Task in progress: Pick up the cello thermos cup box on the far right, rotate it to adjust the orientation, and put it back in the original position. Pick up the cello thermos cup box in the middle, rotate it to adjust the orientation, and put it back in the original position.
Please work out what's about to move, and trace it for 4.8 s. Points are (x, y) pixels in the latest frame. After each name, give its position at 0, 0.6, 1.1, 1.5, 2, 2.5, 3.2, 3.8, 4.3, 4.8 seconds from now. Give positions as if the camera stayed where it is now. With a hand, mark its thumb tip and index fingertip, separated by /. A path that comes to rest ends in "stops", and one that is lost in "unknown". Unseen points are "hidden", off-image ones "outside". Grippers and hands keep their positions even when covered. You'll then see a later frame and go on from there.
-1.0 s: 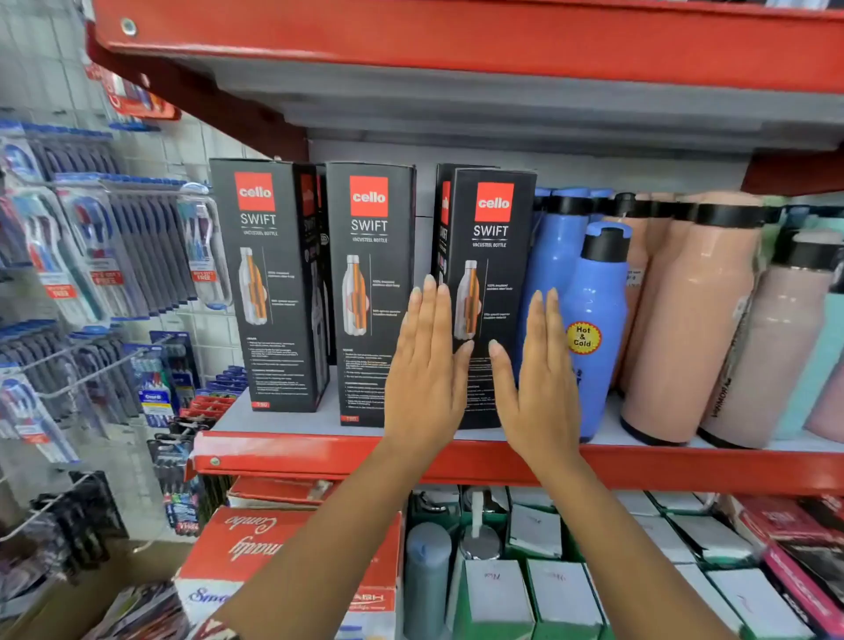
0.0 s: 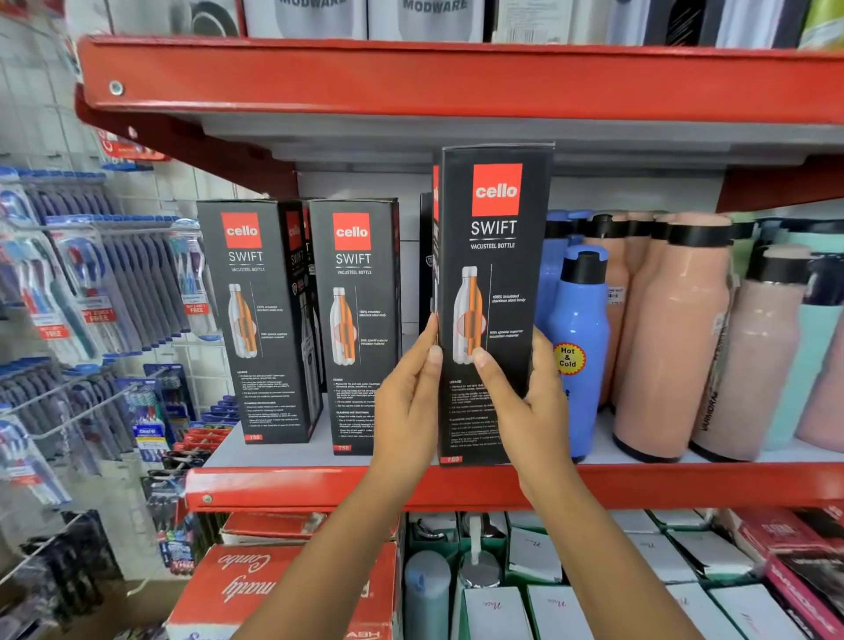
black Cello Swift bottle box: (491, 306) (489, 320) (460, 322) (468, 326) stops
black Cello Swift bottle box: (357, 327) (357, 327) (357, 327) (357, 327) (357, 327) (357, 327) (342, 295) (355, 308) (367, 325) (355, 325)
left hand: (437, 353)/(438, 317) (471, 372)/(439, 319) (449, 374)/(420, 329) (458, 372)/(425, 337) (408, 361)/(396, 333) (294, 352)/(322, 339) (315, 367)/(293, 321) (332, 370)/(315, 328) (344, 378)/(330, 338) (225, 348)/(255, 349)
right hand: (480, 353)/(504, 318) (511, 329)/(525, 295) (469, 354)/(497, 306) (478, 361)/(493, 321) (493, 367)/(499, 336) (396, 362)/(399, 352) (350, 355)/(372, 318) (351, 360)/(371, 322) (365, 367)/(397, 341) (346, 354)/(333, 340)

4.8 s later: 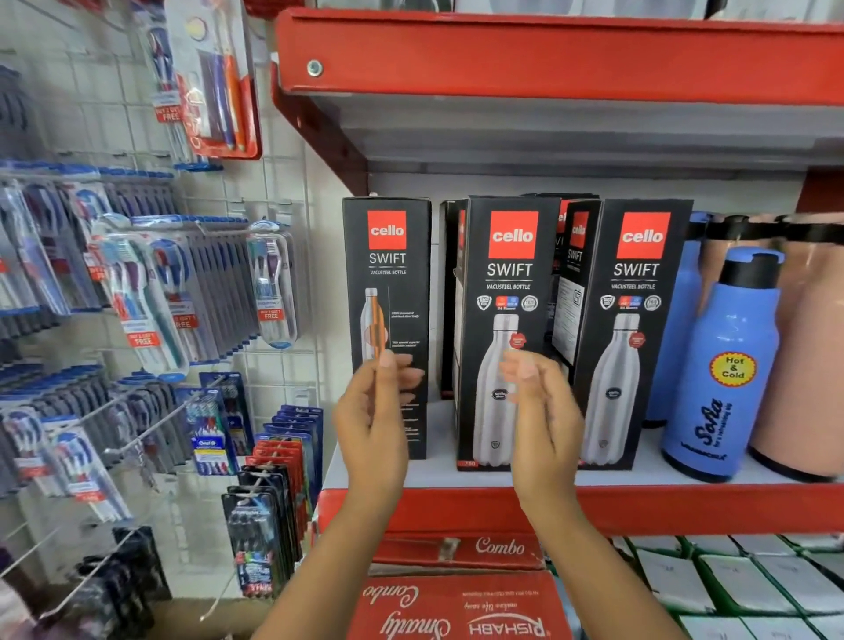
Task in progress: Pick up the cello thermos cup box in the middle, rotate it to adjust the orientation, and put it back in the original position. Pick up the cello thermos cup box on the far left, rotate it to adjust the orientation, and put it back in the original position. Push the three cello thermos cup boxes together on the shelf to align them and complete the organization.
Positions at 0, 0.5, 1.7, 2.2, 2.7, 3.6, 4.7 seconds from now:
left hand: (384, 358)/(412, 360) (333, 356)/(376, 345) (364, 388)/(349, 351) (353, 391)/(343, 362) (348, 418)/(341, 382) (483, 390)/(467, 392) (499, 425)/(539, 406)
right hand: (529, 365)/(502, 350) (416, 344)/(399, 336) (391, 386)/(423, 331) (405, 395)/(436, 351) (406, 421)/(430, 372) (550, 393)/(535, 389) (682, 415)/(644, 384)

